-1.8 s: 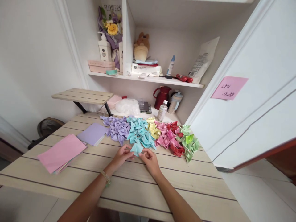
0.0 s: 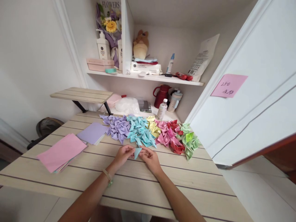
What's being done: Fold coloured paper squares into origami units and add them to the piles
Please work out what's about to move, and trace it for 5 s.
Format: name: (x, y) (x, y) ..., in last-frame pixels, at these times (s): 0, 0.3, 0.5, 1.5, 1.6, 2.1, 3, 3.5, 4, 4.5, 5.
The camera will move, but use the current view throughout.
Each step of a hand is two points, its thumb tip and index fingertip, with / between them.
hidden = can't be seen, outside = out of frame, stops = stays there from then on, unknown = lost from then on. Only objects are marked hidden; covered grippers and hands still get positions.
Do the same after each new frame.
left hand: (136, 150)/(134, 152) (137, 153)/(135, 151) (137, 151)/(137, 152) (138, 155)/(139, 152) (137, 154)/(139, 152) (138, 153)/(139, 149) (138, 152)/(138, 153) (136, 148)/(136, 150) (135, 148)/(136, 146) (139, 154)/(139, 150) (140, 156)/(141, 150)
right hand: (140, 155)/(140, 147) (141, 155)/(140, 149) (142, 154)/(140, 152) (140, 154)/(139, 150) (141, 153)/(140, 149) (141, 154)/(143, 148) (140, 157)/(140, 158) (137, 154)/(137, 154) (140, 153)/(140, 152) (140, 155)/(141, 152) (142, 153)/(142, 154)

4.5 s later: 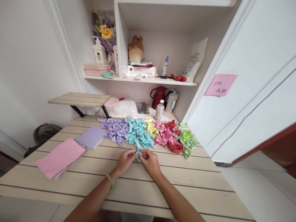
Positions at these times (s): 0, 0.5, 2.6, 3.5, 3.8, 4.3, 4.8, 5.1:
pink paper square: (61, 157) (61, 157) (61, 157) (81, 160) (129, 149) (137, 149) (136, 144) (138, 141)
right hand: (140, 156)/(140, 153) (141, 154)/(141, 155) (101, 151)/(98, 144) (98, 152)/(93, 155) (142, 143)/(138, 141) (144, 158)/(142, 150) (148, 147)/(146, 143) (148, 149)/(146, 142)

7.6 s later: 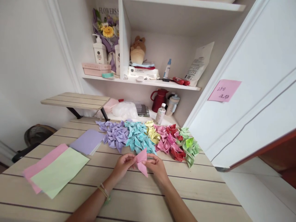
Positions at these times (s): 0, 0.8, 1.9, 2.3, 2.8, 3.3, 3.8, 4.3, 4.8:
pink paper square: (141, 162) (140, 169) (143, 173) (136, 171) (141, 165) (140, 163) stops
right hand: (144, 163)/(145, 157) (145, 165)/(141, 159) (145, 166)/(140, 166) (140, 170)/(139, 169) (147, 159)/(147, 158) (142, 165)/(142, 156) (141, 165)/(138, 160) (144, 162)/(140, 159) (144, 162)/(141, 159)

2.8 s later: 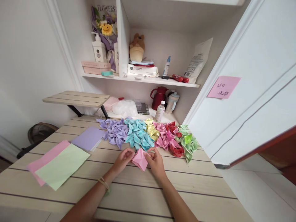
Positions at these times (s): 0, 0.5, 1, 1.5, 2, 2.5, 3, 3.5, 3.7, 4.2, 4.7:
left hand: (135, 155)/(133, 155) (135, 157)/(137, 155) (135, 156)/(135, 154) (136, 160)/(140, 153) (135, 157)/(136, 155) (135, 158)/(135, 156) (135, 158)/(137, 158) (137, 159)/(138, 153) (137, 159)/(135, 153) (136, 157)/(136, 155) (135, 157)/(136, 158)
right hand: (146, 154)/(146, 153) (141, 160)/(141, 152) (140, 160)/(137, 155) (143, 157)/(139, 155) (142, 157)/(140, 155) (138, 162)/(138, 155) (139, 160)/(138, 159) (142, 160)/(139, 153) (141, 159)/(139, 156) (140, 161)/(139, 154) (141, 160)/(139, 161)

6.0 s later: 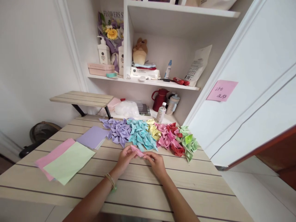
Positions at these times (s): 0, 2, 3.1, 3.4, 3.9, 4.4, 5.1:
light green paper square: (69, 162) (141, 156) (139, 150) (144, 154) (136, 146) (137, 148) (143, 154)
right hand: (145, 156)/(143, 155) (151, 153)/(150, 154) (145, 163)/(144, 150) (145, 160)/(141, 158) (144, 158)/(142, 154) (146, 156)/(148, 150) (145, 162)/(145, 149)

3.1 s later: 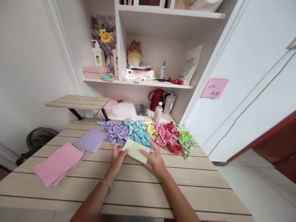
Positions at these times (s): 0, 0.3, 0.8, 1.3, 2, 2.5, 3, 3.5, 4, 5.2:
light green paper square: (136, 150) (141, 154) (133, 147) (134, 148) (140, 154) (140, 150) (141, 156) (142, 158) (141, 162) (141, 157)
left hand: (129, 150)/(123, 145) (135, 156)/(134, 147) (129, 150)/(121, 141) (136, 155)/(136, 155) (133, 155)/(134, 151) (137, 158)/(136, 156) (136, 156)/(137, 154) (137, 155)/(137, 154) (137, 154)/(139, 155) (136, 156)/(136, 157)
right hand: (144, 163)/(142, 151) (143, 160)/(139, 158) (142, 158)/(140, 155) (144, 156)/(145, 150) (143, 162)/(143, 149) (144, 157)/(147, 155) (144, 157)/(145, 152) (146, 155)/(144, 156) (144, 159)/(141, 156) (145, 155)/(146, 156)

